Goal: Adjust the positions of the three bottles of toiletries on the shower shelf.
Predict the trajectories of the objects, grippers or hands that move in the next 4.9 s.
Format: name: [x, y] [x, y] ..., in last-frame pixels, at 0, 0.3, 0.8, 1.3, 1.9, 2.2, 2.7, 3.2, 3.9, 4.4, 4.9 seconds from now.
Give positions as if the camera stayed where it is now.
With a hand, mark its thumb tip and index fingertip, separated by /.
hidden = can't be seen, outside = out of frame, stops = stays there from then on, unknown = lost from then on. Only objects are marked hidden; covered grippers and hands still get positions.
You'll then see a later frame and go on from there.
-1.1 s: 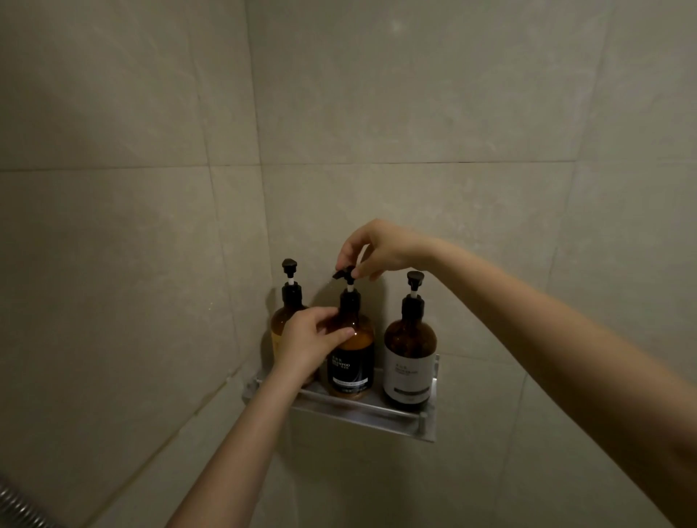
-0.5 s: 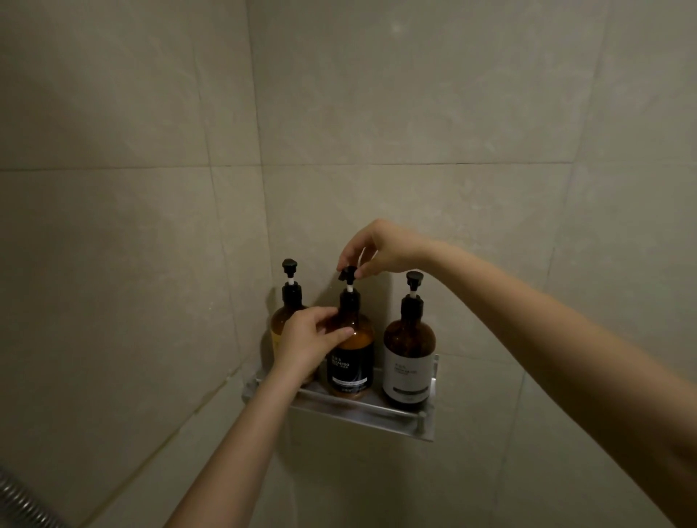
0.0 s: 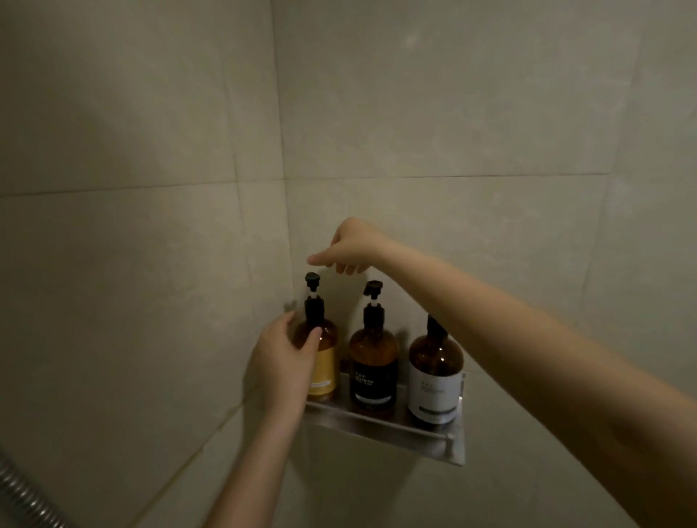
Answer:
left hand: [317, 327]/[294, 310] [329, 336]/[310, 322] [324, 342]/[303, 319] [323, 342]/[303, 320] [320, 344]/[303, 321] [325, 345]/[308, 319] [326, 339]/[305, 320] [323, 324]/[313, 318] [328, 341]/[313, 318] stops
right hand: [306, 257]/[329, 264] [297, 279]/[316, 269] [312, 281]/[300, 275] [317, 282]/[302, 276] [432, 239]/[424, 222] [449, 384]/[457, 340] [423, 389]/[441, 344] [431, 400]/[442, 345] [429, 399]/[439, 347] [439, 380]/[443, 336] [423, 288]/[421, 276]

